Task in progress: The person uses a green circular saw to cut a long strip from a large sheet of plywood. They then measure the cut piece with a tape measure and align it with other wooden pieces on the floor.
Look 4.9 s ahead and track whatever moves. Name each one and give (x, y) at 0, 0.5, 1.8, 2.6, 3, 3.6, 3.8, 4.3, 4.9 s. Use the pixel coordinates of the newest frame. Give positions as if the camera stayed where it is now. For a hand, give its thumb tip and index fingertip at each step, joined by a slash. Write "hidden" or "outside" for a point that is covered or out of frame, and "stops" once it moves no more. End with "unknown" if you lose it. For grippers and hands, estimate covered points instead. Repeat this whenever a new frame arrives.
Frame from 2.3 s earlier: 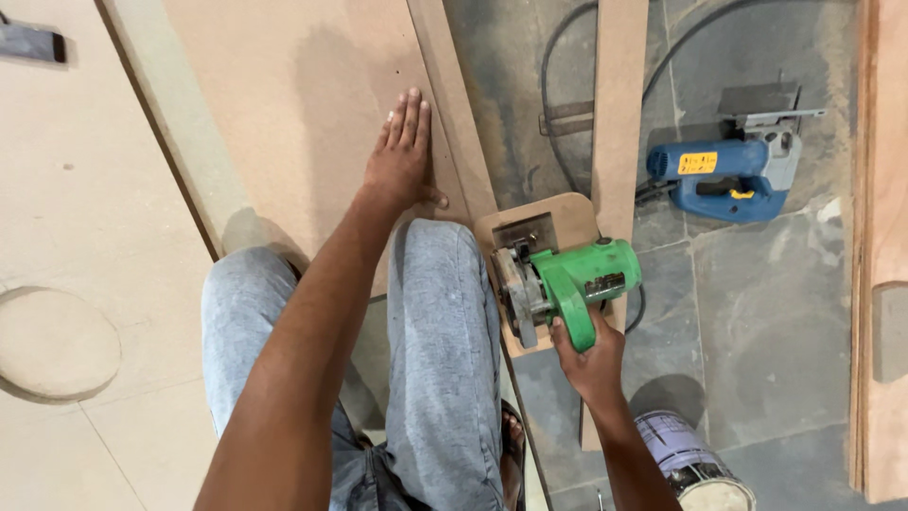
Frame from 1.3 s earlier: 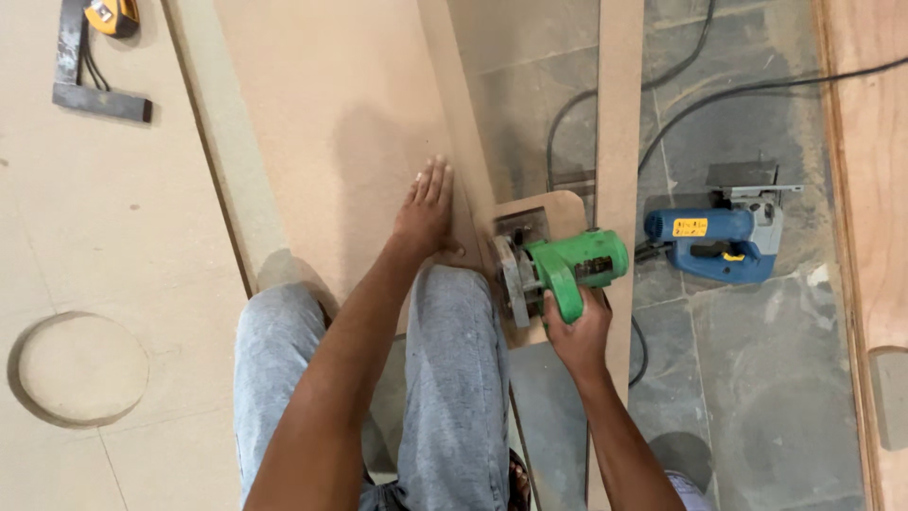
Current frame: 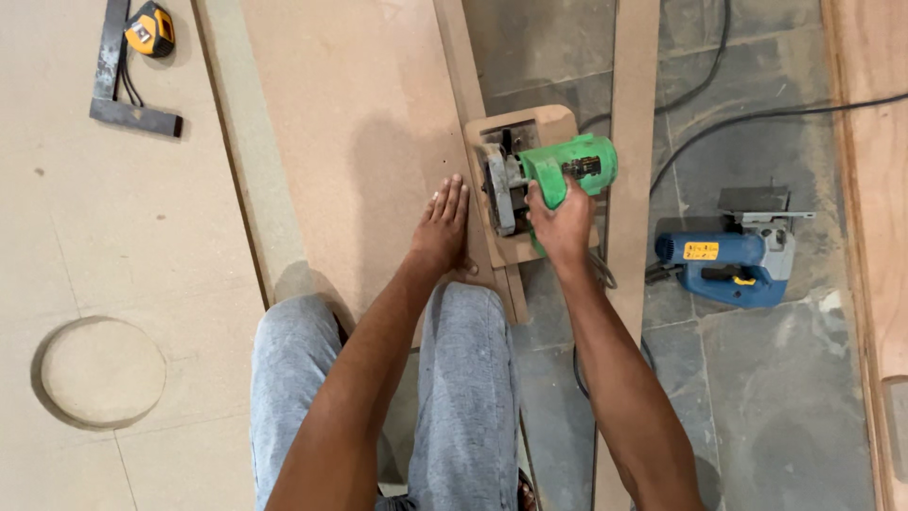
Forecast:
green circular saw: (542, 179) (540, 167) (513, 30) outside outside outside outside outside outside
wide plywood sheet: (362, 156) (352, 127) (341, 107) (327, 61) outside outside outside outside outside
long wooden guide strip: (428, 142) (425, 93) (424, 120) (419, 83) (406, 2) outside outside outside outside
left hand: (475, 267)/(461, 187) (464, 166)/(453, 125) (440, 56)/(427, 14) (430, 15)/outside outside outside outside outside outside
right hand: (531, 183)/(535, 187) (533, 186)/(540, 197) (503, 44)/(509, 57) outside outside outside outside outside outside

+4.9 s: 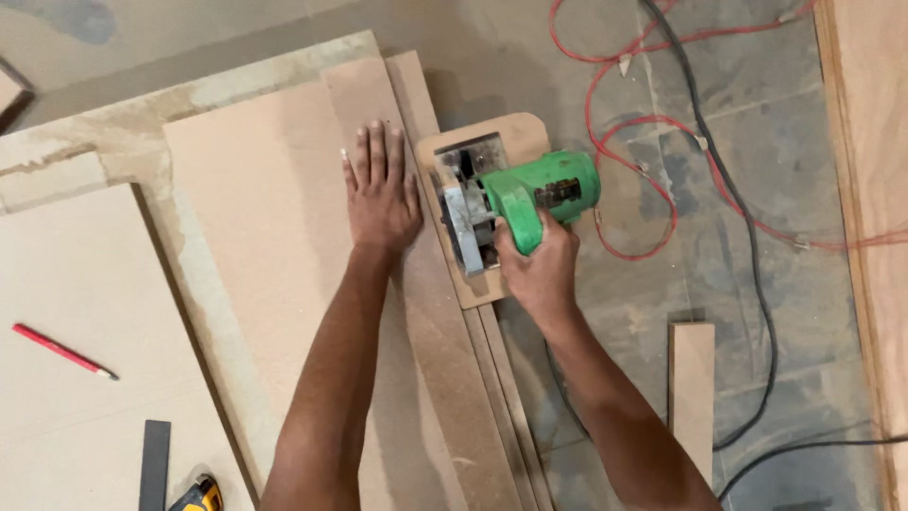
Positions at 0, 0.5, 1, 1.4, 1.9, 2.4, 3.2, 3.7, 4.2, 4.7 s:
green circular saw: (514, 202) (505, 177) (484, 112) (474, 81) (463, 42) outside (640, 161) (648, 186) hidden hidden
wide plywood sheet: (319, 291) (316, 301) (313, 280) (309, 269) (310, 274) (309, 263) (327, 283) (313, 304) (369, 440) outside
long wooden guide strip: (423, 291) (421, 294) (416, 274) (413, 266) (407, 265) (413, 258) (418, 280) (433, 324) (468, 436) outside
right hand: (503, 219)/(510, 223) (493, 191)/(503, 195) (472, 120)/(484, 130) (461, 83)/(475, 94) (446, 43)/(460, 51) outside (671, 203)/(660, 193) (549, 393)/(575, 364) (461, 500)/(514, 453) outside

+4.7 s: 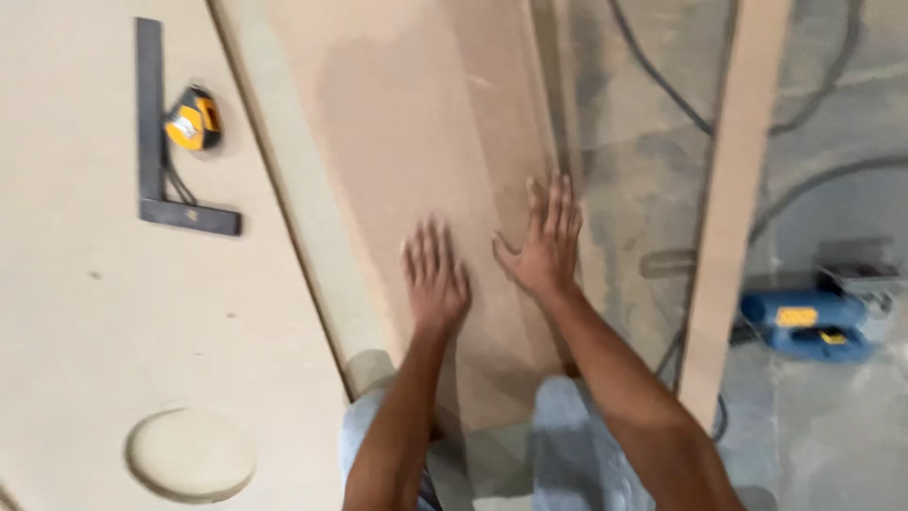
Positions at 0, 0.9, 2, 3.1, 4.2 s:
wide plywood sheet: (418, 192) (456, 240) (525, 430) (526, 487) (535, 480)
long wooden guide strip: (514, 163) (617, 216) outside stops
left hand: (463, 254)/(443, 216) (470, 314)/(449, 283) outside/(505, 471) outside (481, 456)/(459, 415)
right hand: (492, 230)/(541, 171) (606, 213)/(639, 196) outside outside outside

